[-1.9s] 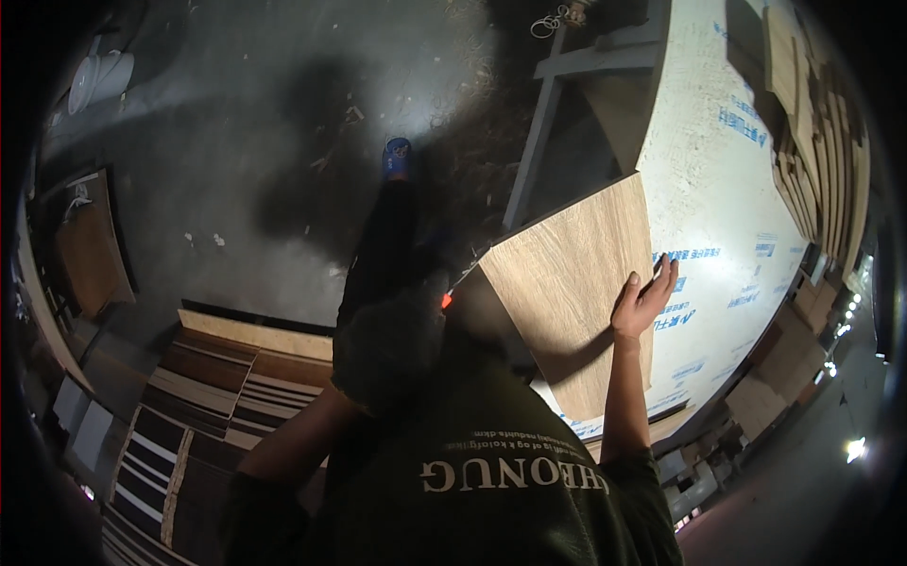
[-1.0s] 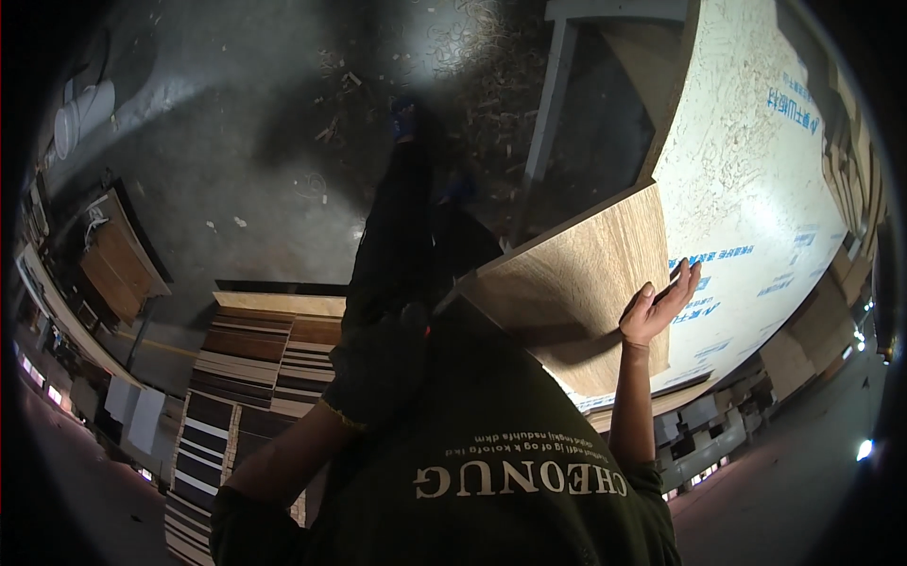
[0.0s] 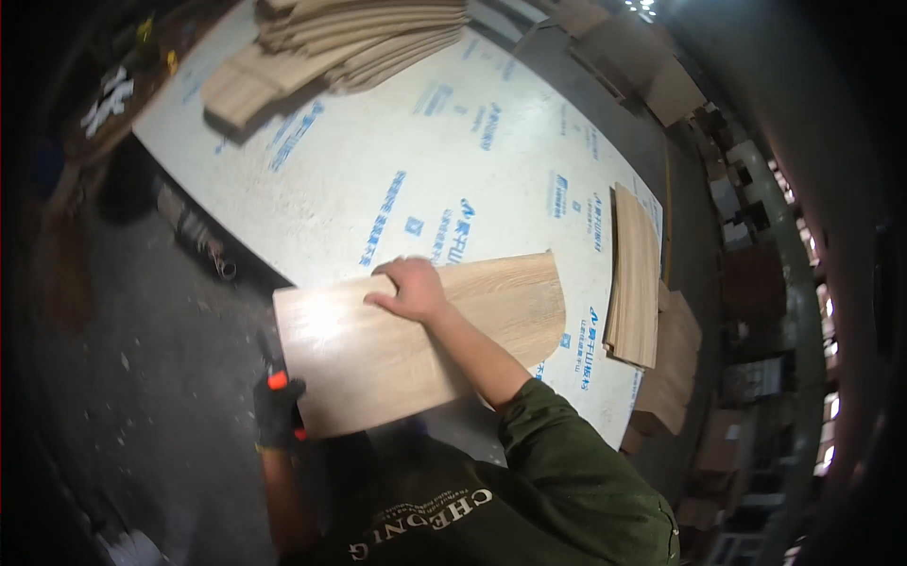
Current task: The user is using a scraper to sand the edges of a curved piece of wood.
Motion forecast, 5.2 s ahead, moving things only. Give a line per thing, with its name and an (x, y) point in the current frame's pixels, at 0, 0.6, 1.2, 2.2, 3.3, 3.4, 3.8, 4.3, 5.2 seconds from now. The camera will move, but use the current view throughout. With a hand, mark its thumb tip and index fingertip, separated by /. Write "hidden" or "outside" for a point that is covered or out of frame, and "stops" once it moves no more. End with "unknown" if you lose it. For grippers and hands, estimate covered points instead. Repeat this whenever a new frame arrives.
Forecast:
curved wooden board: (418, 340) (472, 382) (498, 346) (463, 327) (435, 330) (433, 332) (437, 342) (438, 350) (434, 351)
orange and black scraper knife: (278, 381) (352, 496) (462, 467) (358, 427) (397, 500) (417, 518) (429, 493) (414, 492) (392, 452)
left hand: (296, 388)/(291, 384) (357, 483)/(345, 476) (486, 470)/(475, 456) (380, 429)/(370, 431) (411, 495)/(410, 487) (418, 515)/(418, 504) (434, 498)/(408, 481) (416, 498)/(397, 486) (394, 463)/(377, 447)
right hand: (369, 300)/(381, 275) (479, 424)/(501, 399) (507, 417)/(503, 399) (480, 433)/(467, 433) (414, 446)/(398, 444) (405, 447)/(391, 441) (421, 427)/(396, 436) (423, 433)/(398, 437) (419, 436)/(394, 438)

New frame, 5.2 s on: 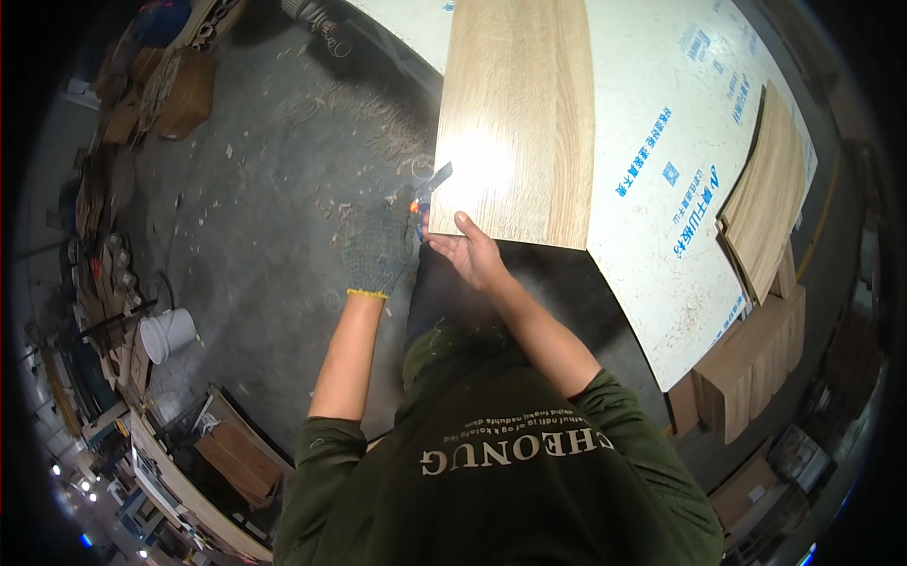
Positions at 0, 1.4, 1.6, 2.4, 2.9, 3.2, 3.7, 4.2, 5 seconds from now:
curved wooden board: (514, 120) (529, 155) (532, 155) (526, 153) (565, 158) (551, 136) (491, 112) (479, 112) (478, 106)
orange and black scraper knife: (417, 205) (432, 155) (431, 142) (404, 61) (416, 92) (419, 96) (369, 148) (356, 141) (353, 73)
left hand: (412, 218)/(403, 193) (428, 167)/(418, 153) (432, 149)/(420, 138) (403, 63)/(399, 52) (407, 98)/(406, 83) (406, 103)/(404, 90) (369, 156)/(358, 156) (354, 146)/(345, 145) (348, 79)/(348, 63)
right hand: (460, 210)/(435, 208) (526, 314)/(522, 306) (528, 313)/(522, 304) (529, 323)/(531, 312) (652, 293)/(655, 308) (603, 127)/(625, 118) (499, 64)/(518, 47) (484, 53)/(497, 40) (483, 59)/(496, 43)

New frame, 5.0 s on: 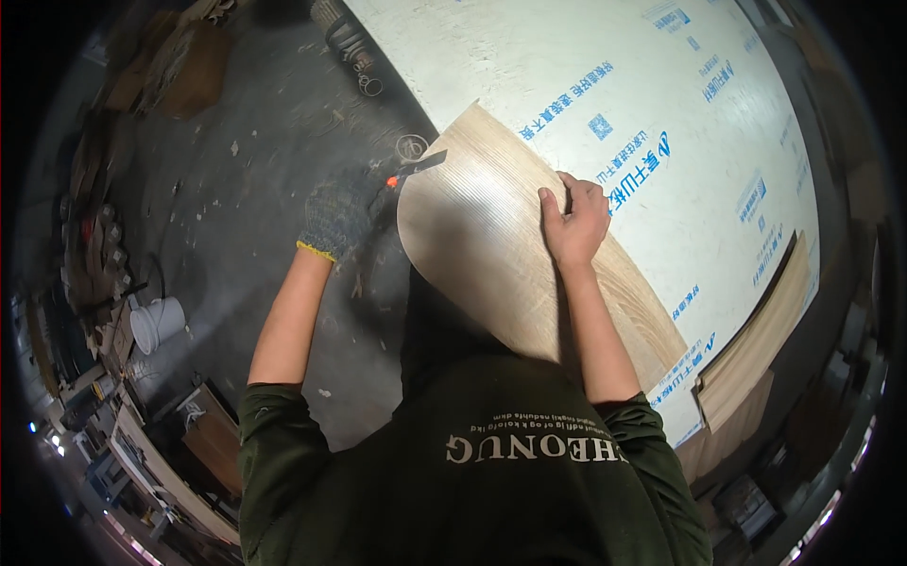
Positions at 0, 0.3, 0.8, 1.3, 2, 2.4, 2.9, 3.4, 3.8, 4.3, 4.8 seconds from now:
curved wooden board: (524, 255) (522, 252) (525, 249) (538, 249) (544, 249) (625, 244) (619, 258) (610, 249) (619, 258) stops
orange and black scraper knife: (394, 180) (408, 159) (424, 140) (426, 154) (358, 275) (426, 344) (418, 354) (453, 353) (474, 357) (470, 356) (459, 313)
left hand: (387, 188)/(389, 163) (401, 167)/(405, 140) (417, 148)/(419, 123) (434, 161)/(426, 133) (391, 278)/(380, 281) (445, 360)/(438, 343) (430, 364)/(422, 353) (448, 364)/(436, 338) (467, 360)/(457, 337) (458, 369)/(449, 350) (468, 322)/(460, 320)
right hand: (543, 195)/(562, 177) (543, 197)/(561, 178) (543, 195)/(561, 177) (526, 260)/(558, 213) (610, 322)/(603, 268) (487, 289)/(492, 237) (485, 291)/(485, 258) (558, 252)/(575, 217) (639, 183)/(661, 161) (640, 183)/(659, 162) (633, 183)/(640, 155)

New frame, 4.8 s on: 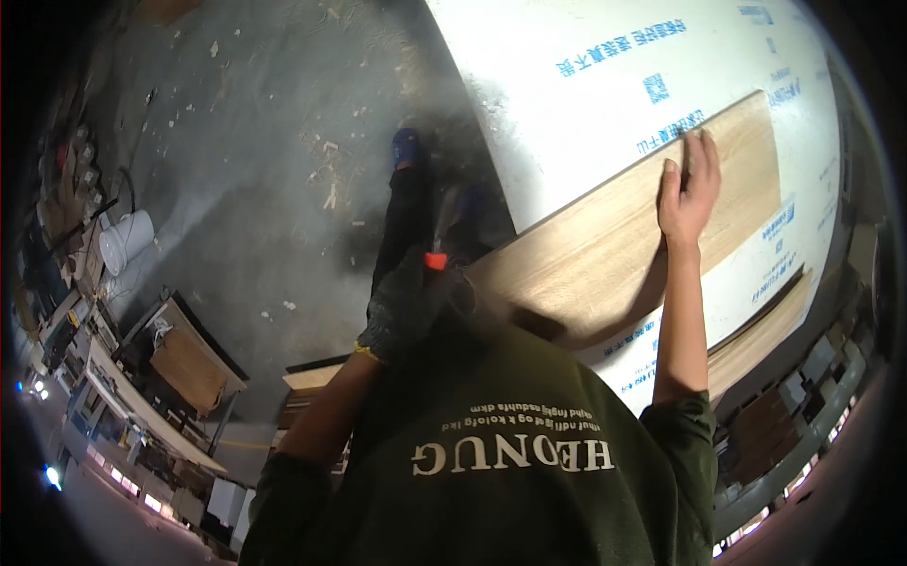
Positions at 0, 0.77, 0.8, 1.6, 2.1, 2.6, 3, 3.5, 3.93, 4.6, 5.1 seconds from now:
curved wooden board: (638, 233) (595, 214) (597, 213) (596, 219) (595, 219) (597, 222) (599, 225) (592, 223) (593, 224) (589, 220) (554, 185)
orange and black scraper knife: (435, 260) (391, 264) (393, 261) (277, 185) (315, 173) (358, 161) (337, 242) (310, 241) hidden hidden (360, 93)
left hand: (444, 274)/(435, 269) (391, 264)/(371, 235) (393, 263)/(373, 233) (290, 198)/(275, 186) (387, 227)/(385, 212) (367, 175)/(363, 166) (398, 204)/(400, 177) (383, 196)/(384, 179) (388, 212)/(397, 180) (430, 261)/(431, 227) (384, 109)/(393, 68)
right hand: (670, 161)/(687, 134) (503, 146)/(508, 116) (499, 146)/(502, 119) (492, 151)/(493, 139) (494, 145)/(493, 133) unknown

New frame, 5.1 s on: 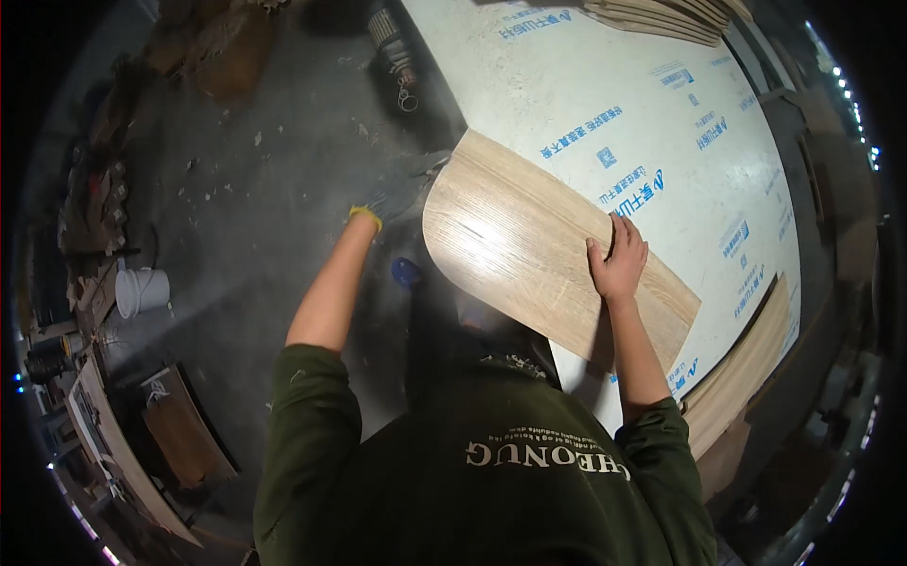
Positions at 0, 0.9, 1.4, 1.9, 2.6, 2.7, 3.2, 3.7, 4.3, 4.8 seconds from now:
curved wooden board: (550, 248) (552, 255) (549, 252) (548, 255) (554, 272) (555, 271) (556, 262) (560, 273) (562, 280) (567, 266)
orange and black scraper knife: (418, 170) (400, 357) hidden hidden hidden (440, 355) (445, 387) (449, 412) (445, 410) (415, 412)
left hand: (435, 181)/(440, 156) (447, 319)/(454, 291) (434, 196)/(425, 179) (481, 311)/(481, 287) (487, 263)/(503, 242) (499, 320)/(518, 299) (500, 254)/(513, 229) (508, 423)/(503, 420) (507, 381)/(522, 363) (433, 391)/(437, 376)
right hand: (589, 244)/(616, 216) (591, 238)/(620, 216) (600, 271)/(630, 249) (608, 264)/(635, 246) (587, 396)/(619, 376) (588, 394)/(619, 374) (592, 363)/(622, 345) (596, 360)/(625, 344) (588, 356)/(619, 339) (519, 368)/(557, 334)

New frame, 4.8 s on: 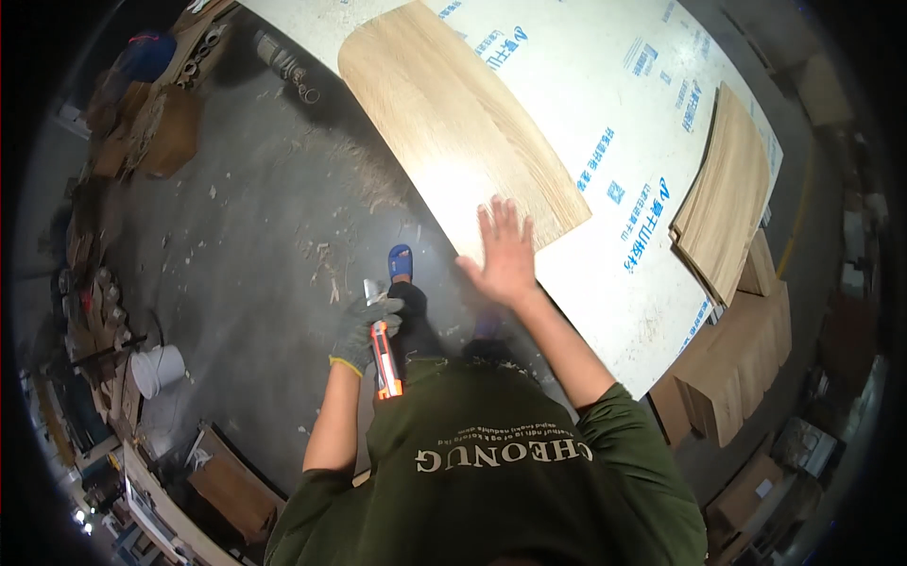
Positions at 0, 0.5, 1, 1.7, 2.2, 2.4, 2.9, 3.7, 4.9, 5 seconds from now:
curved wooden board: (461, 134) (460, 118) (469, 112) (415, 123) (426, 156) (421, 144) (506, 150) (475, 132) stops
orange and black scraper knife: (381, 340) (333, 270) (284, 225) hidden hidden hidden (310, 267) (333, 254) (345, 255) (344, 253)
left hand: (389, 309)/(392, 296) (332, 245)/(339, 244) (307, 189)/(318, 192) (265, 175)/(274, 182) (262, 198)/(269, 203) (265, 196)/(271, 197) (346, 230)/(349, 217) (341, 273)/(329, 253) (346, 264)/(333, 243) (344, 263)/(331, 243)
right hand: (465, 255)/(488, 204) (421, 175)/(406, 136) (458, 137)/(460, 106) (458, 63)/(493, 80) (388, 113)/(401, 109) (364, 192)/(379, 208) (394, 250)/(387, 254) (376, 200)/(356, 216) (376, 191)/(357, 203) (376, 191)/(359, 203)

